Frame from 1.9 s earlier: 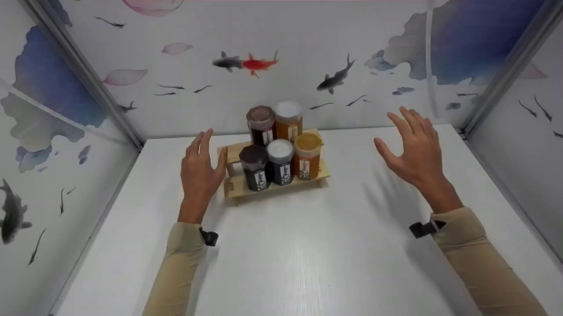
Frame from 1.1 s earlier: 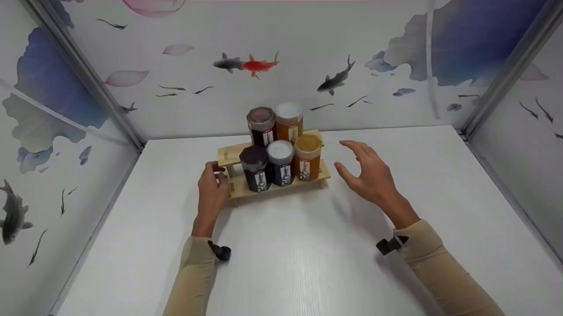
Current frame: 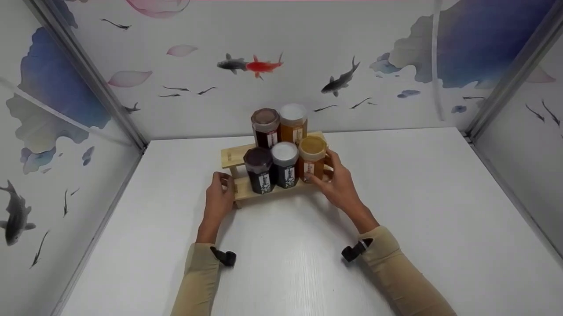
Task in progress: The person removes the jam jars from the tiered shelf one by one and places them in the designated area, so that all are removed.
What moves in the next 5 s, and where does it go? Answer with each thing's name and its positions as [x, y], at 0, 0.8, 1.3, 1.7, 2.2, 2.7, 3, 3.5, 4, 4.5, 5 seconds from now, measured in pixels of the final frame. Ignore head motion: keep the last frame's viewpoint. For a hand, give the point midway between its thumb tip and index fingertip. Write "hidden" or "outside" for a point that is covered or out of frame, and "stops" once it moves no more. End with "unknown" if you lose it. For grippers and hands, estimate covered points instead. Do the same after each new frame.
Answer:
orange jam jar with yellow lid: [311, 159] [322, 158] [350, 153] [346, 161] [342, 147] [338, 142] stops
right hand: [316, 162] [327, 160] [352, 155] [350, 163] [347, 151] [345, 149] [345, 149] [350, 146] [353, 144] [325, 153] [296, 163]

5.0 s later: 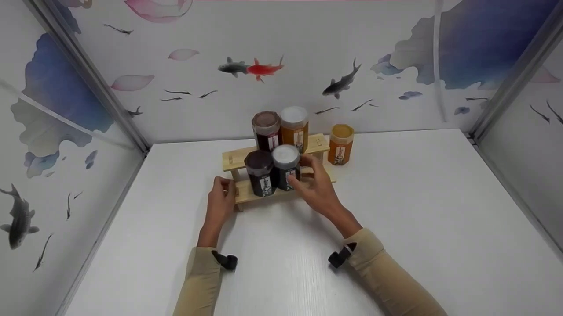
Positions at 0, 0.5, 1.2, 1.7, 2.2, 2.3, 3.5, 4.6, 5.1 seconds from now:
dark jam jar with white lid: [286, 168] [286, 167] [290, 169] [317, 164] [354, 152] [363, 153] [366, 144] stops
right hand: [297, 166] [293, 170] [297, 170] [324, 167] [358, 155] [367, 156] [371, 148] [350, 149] [305, 170]

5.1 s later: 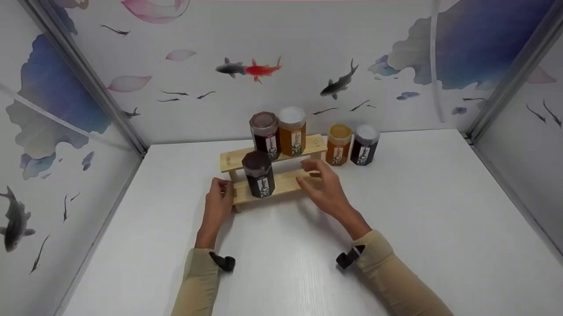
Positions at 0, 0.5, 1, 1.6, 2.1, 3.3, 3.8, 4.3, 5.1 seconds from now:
dark jam jar with dark purple lid: [259, 174] [259, 174] [259, 174] [261, 174] [267, 178] [366, 154] [392, 159] [393, 158] [392, 149]
right hand: [303, 171] [275, 180] [267, 181] [266, 182] [272, 185] [369, 162] [395, 165] [394, 166] [394, 158]

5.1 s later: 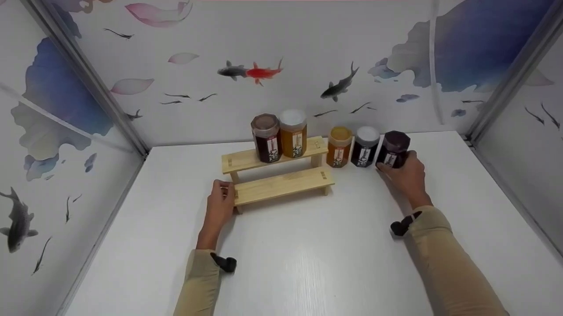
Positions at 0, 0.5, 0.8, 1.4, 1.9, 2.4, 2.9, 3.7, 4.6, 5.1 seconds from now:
amber jam jar with white lid: [293, 133] [293, 133] [293, 133] [293, 133] [294, 133] [298, 135] [311, 141] [351, 158] [372, 168] [375, 163]
right hand: [394, 160] [395, 144] [379, 134] [316, 143] [301, 140] [302, 144] [314, 149] [353, 164] [374, 172] [377, 177]

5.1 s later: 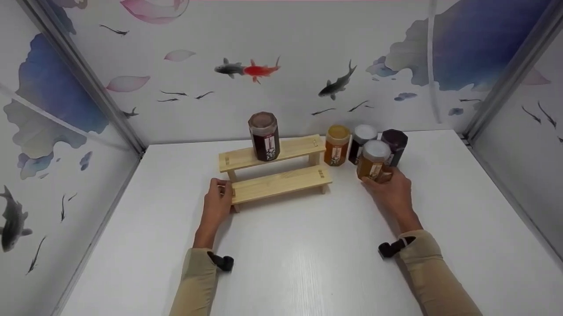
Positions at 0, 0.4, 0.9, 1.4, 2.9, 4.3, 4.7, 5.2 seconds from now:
dark red jam jar with brown lid: [265, 136] [265, 136] [265, 136] [265, 136] [266, 136] [335, 157] [347, 159] [345, 168]
right hand: [374, 176] [373, 178] [371, 172] [374, 173] [271, 144] [335, 163] [349, 163] [348, 175]

